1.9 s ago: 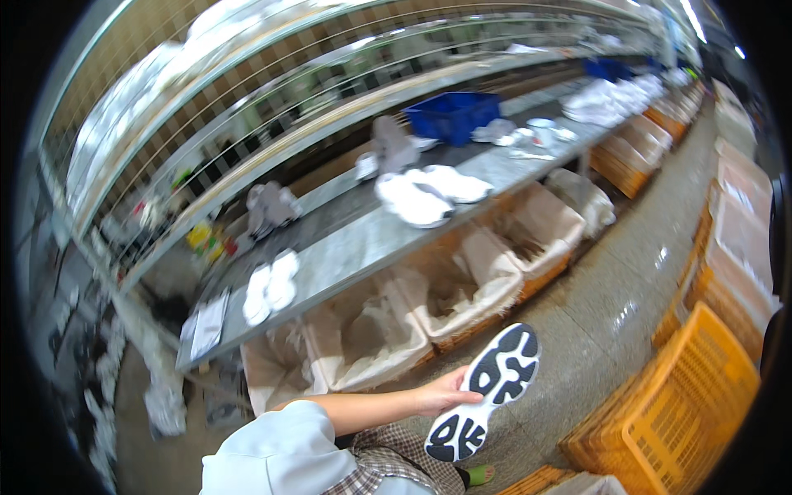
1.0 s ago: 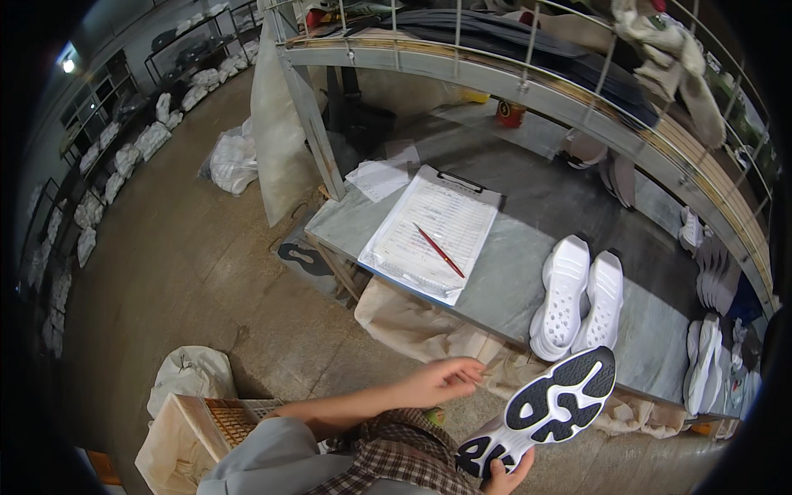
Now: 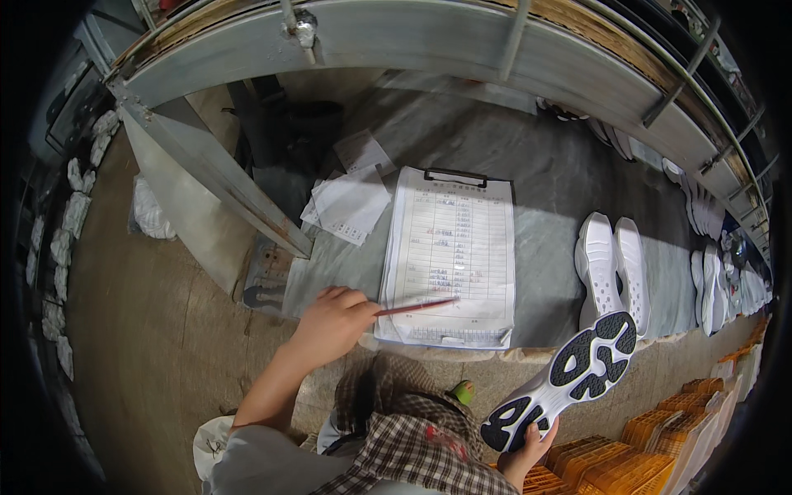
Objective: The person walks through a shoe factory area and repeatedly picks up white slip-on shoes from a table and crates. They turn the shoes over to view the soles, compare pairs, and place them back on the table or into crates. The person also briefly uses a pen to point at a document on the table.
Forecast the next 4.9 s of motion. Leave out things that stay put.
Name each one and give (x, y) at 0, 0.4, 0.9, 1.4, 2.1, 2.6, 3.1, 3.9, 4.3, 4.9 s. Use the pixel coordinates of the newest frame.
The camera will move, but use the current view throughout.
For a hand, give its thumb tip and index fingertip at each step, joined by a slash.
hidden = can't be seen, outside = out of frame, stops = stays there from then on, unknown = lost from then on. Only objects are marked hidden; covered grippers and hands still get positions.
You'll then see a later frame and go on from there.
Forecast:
red pen: (416, 307) (399, 245) (406, 233) (390, 253) (405, 269) (429, 322) (448, 434) hidden hidden hidden
white sole with black tread: (566, 381) (559, 382) (553, 386) (549, 382) (547, 384) (550, 386) (573, 418) (623, 486) (641, 473) (696, 402)
left hand: (372, 320)/(376, 311) (370, 274)/(369, 268) (376, 257)/(372, 255) (356, 278)/(355, 273) (366, 289)/(368, 282) (375, 334)/(379, 323) (423, 414)/(425, 409) (547, 460)/(544, 459) (562, 449)/(559, 448) (611, 401)/(610, 399)
right hand: (535, 424)/(554, 408) (526, 428)/(547, 413) (522, 429)/(543, 419) (520, 425)/(539, 412) (518, 425)/(536, 413) (513, 430)/(532, 415) (539, 450)/(548, 432) outside/(599, 492) (622, 484)/(622, 480) (682, 420)/(680, 416)

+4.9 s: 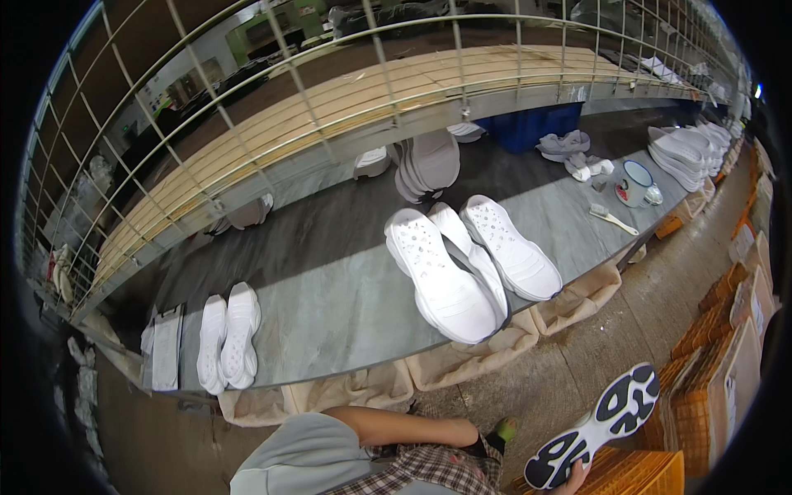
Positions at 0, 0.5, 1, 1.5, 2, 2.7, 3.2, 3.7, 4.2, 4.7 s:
white sole with black tread: (596, 424) (621, 242) (571, 219) (578, 221) (578, 221) hidden hidden hidden hidden hidden
small stack of white soles: (511, 247) (511, 247) (515, 252) (606, 300) (584, 216) (573, 207) (572, 204) (584, 229) stops
bunch of white soles: (443, 275) (443, 275) (443, 275) (443, 275) (443, 275) (443, 275) (448, 275) (458, 271) (425, 274) (487, 241)
left hand: (459, 444)/(459, 442) (545, 382)/(540, 363) (537, 305)/(531, 305) (541, 375)/(538, 367) (479, 286)/(491, 272) (474, 285)/(488, 274) (465, 278)/(480, 271) (460, 292)/(474, 283) (452, 278)/(443, 253) (481, 201)/(517, 208)
right hand: (576, 460)/(583, 446) (630, 295)/(636, 266) (574, 255)/(579, 233) (653, 257)/(631, 244) (621, 243)/(626, 233) (623, 243)/(618, 233) (623, 240)/(622, 232) (598, 264)/(601, 257) (510, 303)/(469, 320) (513, 325)/(511, 286)

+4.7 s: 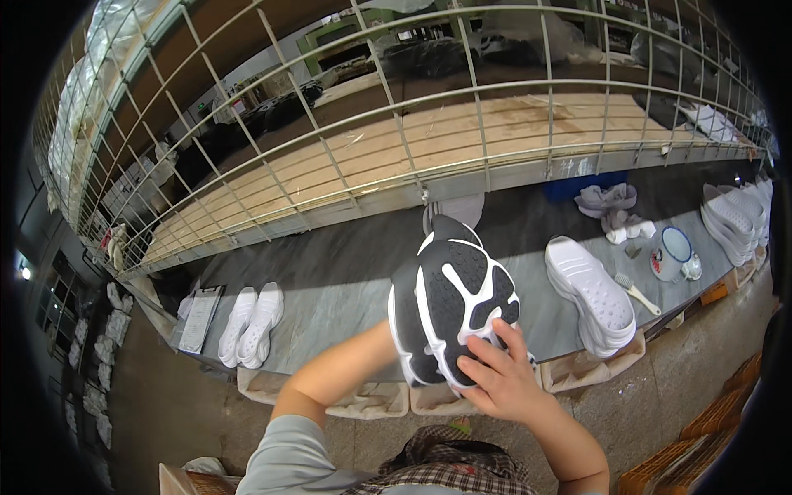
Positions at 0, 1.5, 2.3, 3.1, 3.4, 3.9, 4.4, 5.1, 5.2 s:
bunch of white soles: (453, 309) (598, 435) (605, 412) (613, 267) stops
stack of white soles: (455, 209) (455, 209) (455, 209) (455, 209) (455, 209) (456, 224) (500, 299) stops
left hand: (455, 271)/(488, 285) (607, 415)/(608, 409) (614, 394)/(611, 379) (596, 247)/(595, 251) (540, 236)/(531, 243) (453, 235)/(433, 230) (459, 383)/(443, 357) (417, 186)/(414, 173) (435, 185)/(432, 172)
right hand: (461, 389)/(457, 358) (608, 458)/(602, 432) (616, 440)/(622, 406) (646, 258)/(626, 259) (653, 263)/(635, 261) (544, 384)/(560, 356) (506, 362)/(534, 333) (515, 406)/(537, 391) (514, 406)/(535, 392)

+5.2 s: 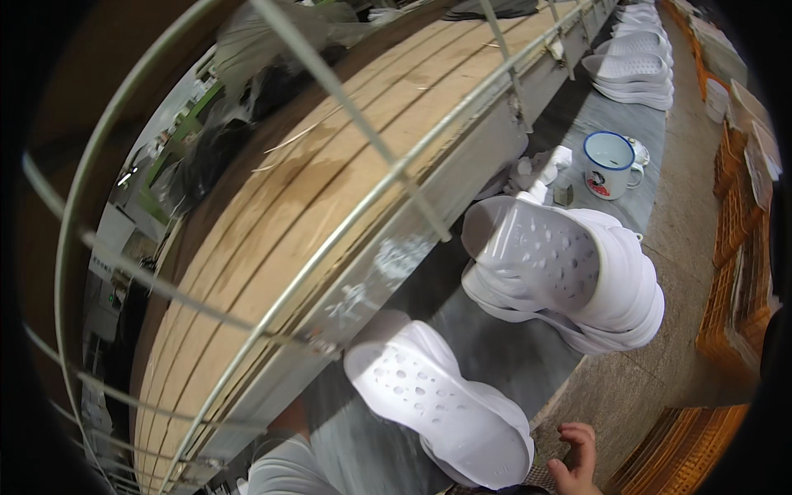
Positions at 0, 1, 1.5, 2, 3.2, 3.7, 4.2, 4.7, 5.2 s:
white sole with black tread: hidden (292, 393) outside outside outside hidden hidden hidden outside
white sole with black tread: (437, 401) (437, 401) (437, 401) (437, 401) (449, 409) outside outside outside outside
left hand: (306, 290)/(295, 278) (221, 391)/(217, 379) outside outside outside unknown
right hand: (548, 463)/(562, 433) outside/(571, 491) outside outside outside/(626, 479) unknown

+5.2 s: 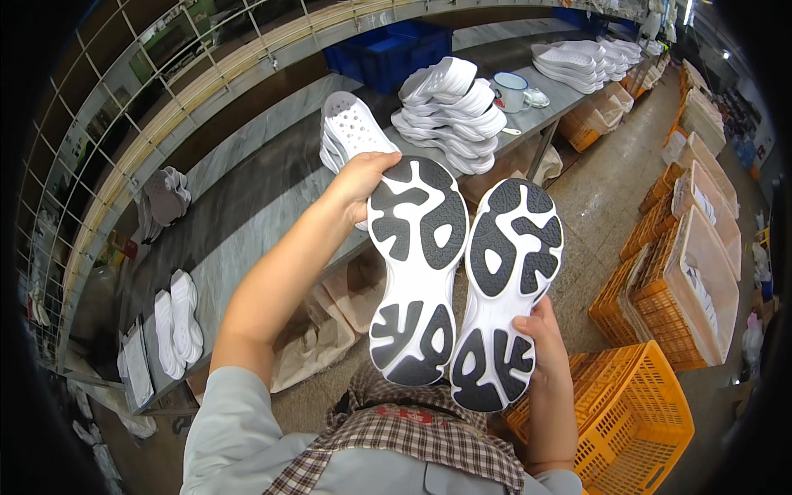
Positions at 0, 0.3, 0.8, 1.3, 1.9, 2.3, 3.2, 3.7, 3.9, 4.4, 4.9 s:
stack of white soles: (350, 136) (350, 136) (350, 136) (350, 136) (350, 136) (350, 136) (350, 136) (350, 136) (350, 136) (350, 136) (334, 161)
white sole with black tread: (507, 293) (494, 294) (511, 295) (512, 313) (411, 257) (270, 268) (209, 292) (291, 218) (297, 223) (283, 204) (283, 204)
white sole with black tread: hidden hidden hidden hidden hidden (315, 267) (281, 242) (270, 243) (266, 248) (248, 243) (248, 243)
white sole with black tread: (416, 269) (404, 271) (336, 195) (351, 160) (347, 158) (347, 158) (347, 158) (347, 158) (347, 158) (347, 158) (322, 180)
left hand: (396, 153)/(407, 166) (386, 161)/(398, 170) (261, 136)/(274, 125) (374, 234)/(381, 225) (390, 324)/(364, 256) (265, 289)/(295, 266) (198, 308)/(220, 282) (295, 298)/(285, 269) (289, 307)/(282, 284) (329, 224)/(318, 191) (318, 164)/(331, 167)
right hand: (516, 319)/(517, 282) (506, 308)/(505, 280) (522, 317)/(510, 282) (522, 335)/(516, 308) (415, 292)/(439, 251) (309, 308)/(301, 257) (268, 268)/(276, 248) (321, 250)/(318, 225) (316, 241)/(317, 226) (443, 174)/(441, 167) (389, 160)/(379, 171)

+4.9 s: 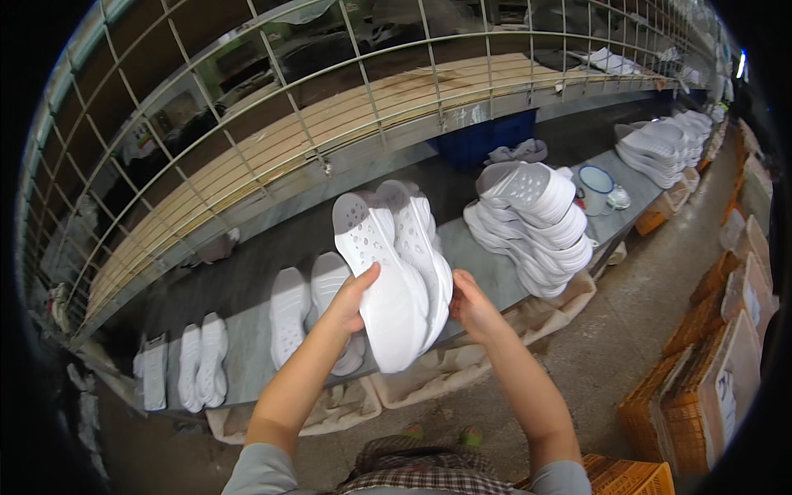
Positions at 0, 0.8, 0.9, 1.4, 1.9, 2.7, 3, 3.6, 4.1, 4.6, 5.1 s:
stack of white soles: (394, 275) (356, 304) (353, 303) (388, 278) (387, 288) (406, 328) (395, 331) (412, 332) (441, 273) (437, 277) (389, 335)
white sole with black tread: (377, 282) (318, 311) (316, 309) (371, 283) (345, 293) hidden hidden hidden hidden hidden hidden
left hand: (375, 264)/(391, 263) (329, 298)/(361, 281) (329, 297)/(361, 281) (376, 277)/(383, 276) (346, 277)/(377, 280) (372, 318)/(413, 315) (369, 333)/(409, 329) (382, 340)/(434, 344) (374, 250)/(412, 270) (423, 264)/(429, 266) (411, 323)/(423, 310)
right hand: (455, 272)/(442, 276) (410, 276)/(405, 256) (406, 274)/(402, 254) (431, 279)/(432, 290) (457, 280)/(438, 280) (455, 372)/(473, 300) (451, 377)/(463, 311) (461, 383)/(463, 329) (437, 261)/(460, 220) (461, 265)/(451, 267) (438, 338)/(429, 316)

